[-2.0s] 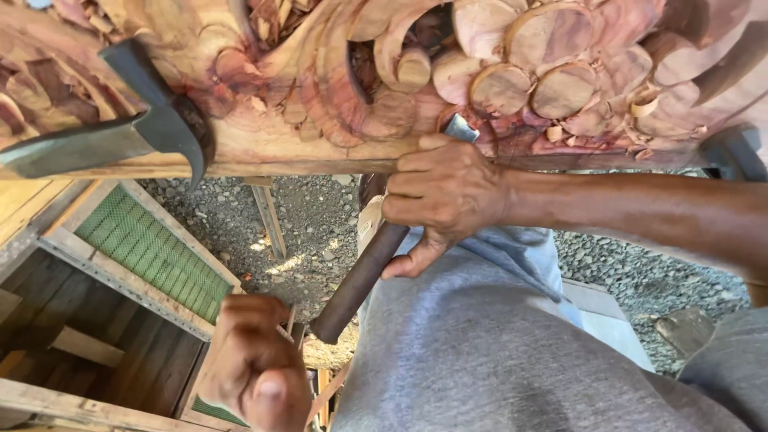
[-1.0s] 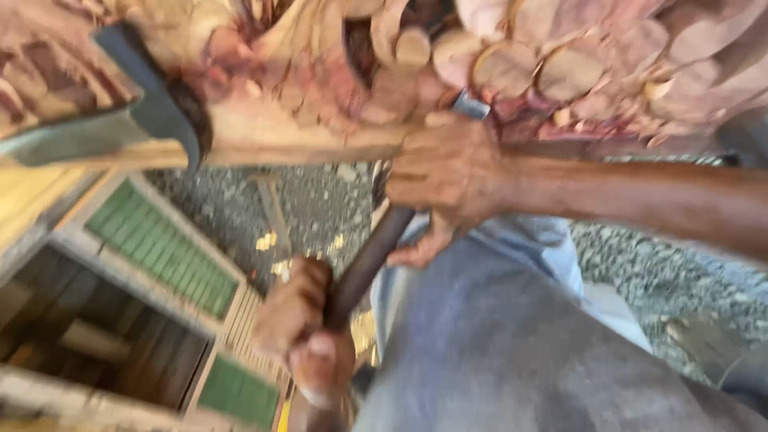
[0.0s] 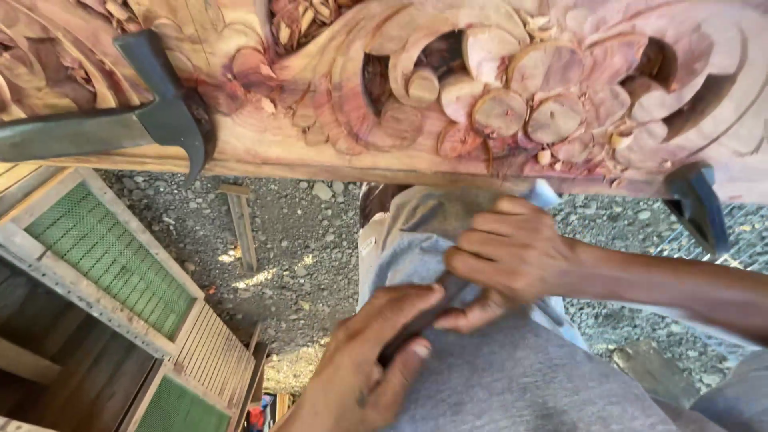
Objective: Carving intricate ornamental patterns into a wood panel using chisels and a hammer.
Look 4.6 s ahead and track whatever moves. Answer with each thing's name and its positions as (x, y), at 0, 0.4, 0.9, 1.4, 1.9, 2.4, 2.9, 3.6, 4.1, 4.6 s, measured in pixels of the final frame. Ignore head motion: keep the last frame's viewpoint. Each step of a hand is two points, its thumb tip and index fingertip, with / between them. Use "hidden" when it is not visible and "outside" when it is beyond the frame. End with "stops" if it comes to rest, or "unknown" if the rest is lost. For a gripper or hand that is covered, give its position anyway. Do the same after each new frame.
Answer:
wide gouge with dark wooden handle: (462, 282) (396, 238) (395, 232) (396, 227) (404, 222) (393, 216) (391, 228) stops
left hand: (426, 347)/(425, 300) (370, 288)/(374, 248) (372, 282)/(373, 244) (373, 277)/(374, 238) (381, 269)/(382, 232) (310, 310)/(309, 296) (361, 286)/(366, 240) (346, 310)/(346, 277) (367, 284)/(364, 241) (369, 285)/(373, 241)
right hand: (436, 319)/(462, 268) (406, 275)/(390, 222) (401, 268)/(389, 219) (402, 260)/(391, 213) (407, 257)/(417, 212) (397, 248)/(410, 201) (403, 264)/(399, 212) (403, 261)/(418, 215) (393, 270)/(409, 216) (395, 266)/(413, 217)

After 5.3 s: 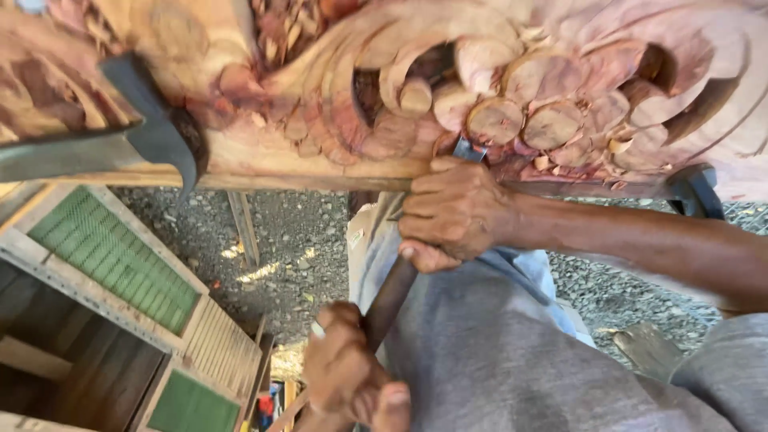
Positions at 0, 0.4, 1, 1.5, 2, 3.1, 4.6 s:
wide gouge with dark wooden handle: (412, 254) (478, 313) (402, 265) (411, 254) (406, 254) (444, 266) (421, 261)
left hand: (402, 392)/(362, 391) (456, 373)/(440, 351) (387, 322)/(387, 280) (400, 311)/(397, 274) (392, 310)/(392, 267) (444, 365)/(416, 386) (410, 311)/(403, 285)
right hand: (399, 250)/(427, 238) (466, 315)/(489, 290) (423, 300)/(409, 247) (416, 286)/(428, 237) (420, 292)/(411, 240) (438, 274)/(458, 240) (439, 308)/(431, 247)

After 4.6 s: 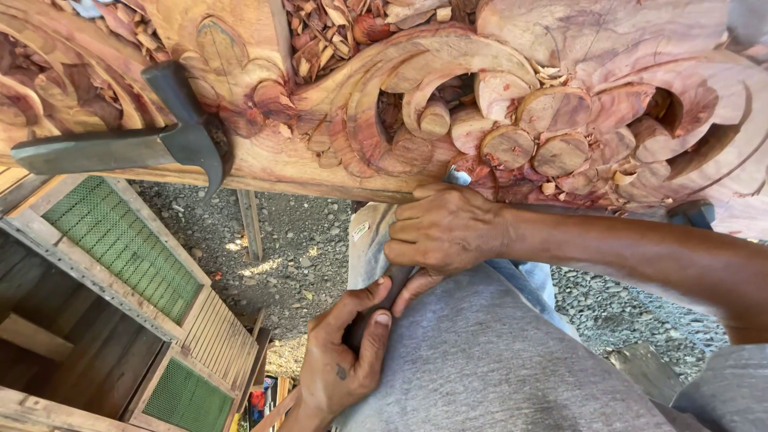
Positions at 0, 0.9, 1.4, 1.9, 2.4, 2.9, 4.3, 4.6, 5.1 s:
wide gouge with dark wooden handle: (404, 264) (401, 243) (402, 249) (409, 243) (434, 303) (407, 259) (489, 321) (492, 321) (516, 313)
left hand: (383, 310)/(381, 284) (366, 298)/(371, 268) (373, 298)/(375, 270) (382, 298)/(388, 265) (397, 373)/(407, 331) (390, 313)/(391, 279) (474, 224)/(487, 163) (476, 211)/(482, 159) (456, 205)/(467, 150)
right hand: (411, 314)/(417, 253) (389, 294)/(418, 229) (391, 304)/(418, 240) (398, 301)/(425, 234) (413, 346)/(431, 279) (404, 306)/(424, 245) (479, 341)/(494, 310) (480, 342)/(488, 311) (503, 335)/(522, 301)

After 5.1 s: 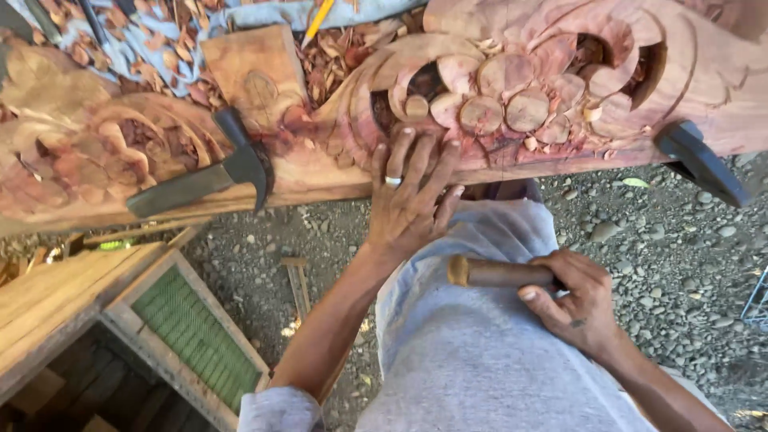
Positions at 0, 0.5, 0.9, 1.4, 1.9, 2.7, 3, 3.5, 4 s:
wide gouge with dark wooden handle: (528, 275) (522, 270) (552, 260) (697, 178) (656, 169) (616, 180) (609, 208) (619, 109) outside
left hand: (458, 190)/(453, 145) (471, 194)/(467, 151) (496, 239)/(497, 219) (486, 226)/(451, 192) (455, 219)/(428, 192) (444, 204)/(438, 167) (435, 199)/(431, 175) (375, 205)/(370, 194) (376, 169)/(356, 134)
right hand: (519, 293)/(532, 267) (511, 286)/(527, 259) (541, 279)/(556, 246) (680, 214)/(690, 195) (647, 190)/(671, 164) (596, 197)/(628, 176) (592, 224)/(616, 207) (619, 153)/(595, 152) outside

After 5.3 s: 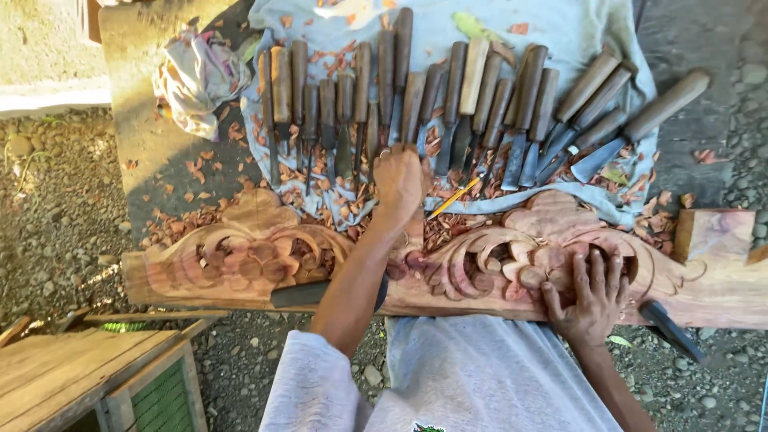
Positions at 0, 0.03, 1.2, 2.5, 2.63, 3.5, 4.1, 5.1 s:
narrow chisel with brown wooden handle: (408, 132) (408, 133) (499, 389) (490, 355) (489, 355) (484, 355) (483, 353) (482, 348)
left hand: (425, 160)/(413, 156) (425, 161)/(413, 161) (502, 428)/(494, 408) (515, 378)/(515, 383) (515, 379)/(515, 384) (511, 380)/(511, 384) (508, 377)/(507, 379) (504, 370)/(502, 375)
right hand: (547, 282)/(578, 253) (546, 282)/(577, 253) outside/(497, 389) (493, 373)/(501, 364) (491, 373)/(499, 365) (487, 372)/(494, 365) (485, 372)/(489, 365) (485, 369)/(487, 360)

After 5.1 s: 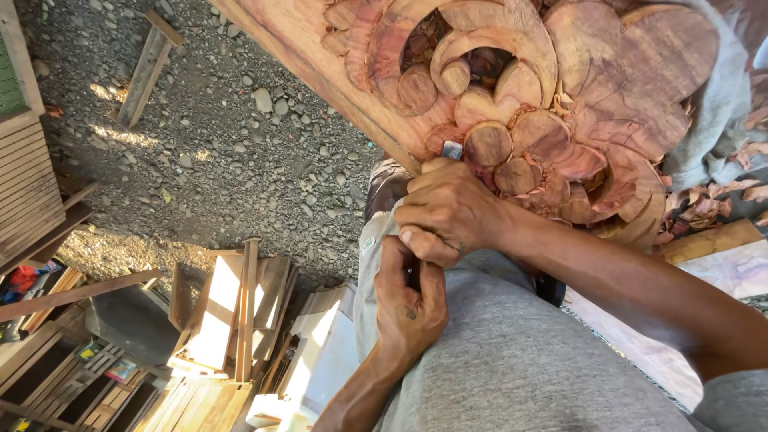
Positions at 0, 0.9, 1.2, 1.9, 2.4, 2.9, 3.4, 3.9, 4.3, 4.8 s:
narrow chisel with brown wooden handle: (428, 216) (436, 213) (439, 203) (432, 223) (438, 211) (438, 215) (441, 219) (444, 229) (444, 225) (450, 223)
left hand: (431, 252)/(424, 253) (440, 250)/(432, 255) (442, 241)/(427, 237) (435, 261)/(433, 262) (432, 248)/(431, 240) (436, 252)/(435, 248) (437, 256)/(435, 255) (449, 270)/(444, 270) (443, 265)/(441, 262) (448, 259)/(445, 257)
right hand: (409, 237)/(420, 227) (421, 232)/(430, 224) (416, 229)/(428, 217) (409, 242)/(432, 235) (402, 229)/(425, 227) (406, 230)/(422, 227) (408, 236)/(433, 233) (423, 258)/(445, 243) (411, 249)/(435, 241) (418, 244)/(433, 235)

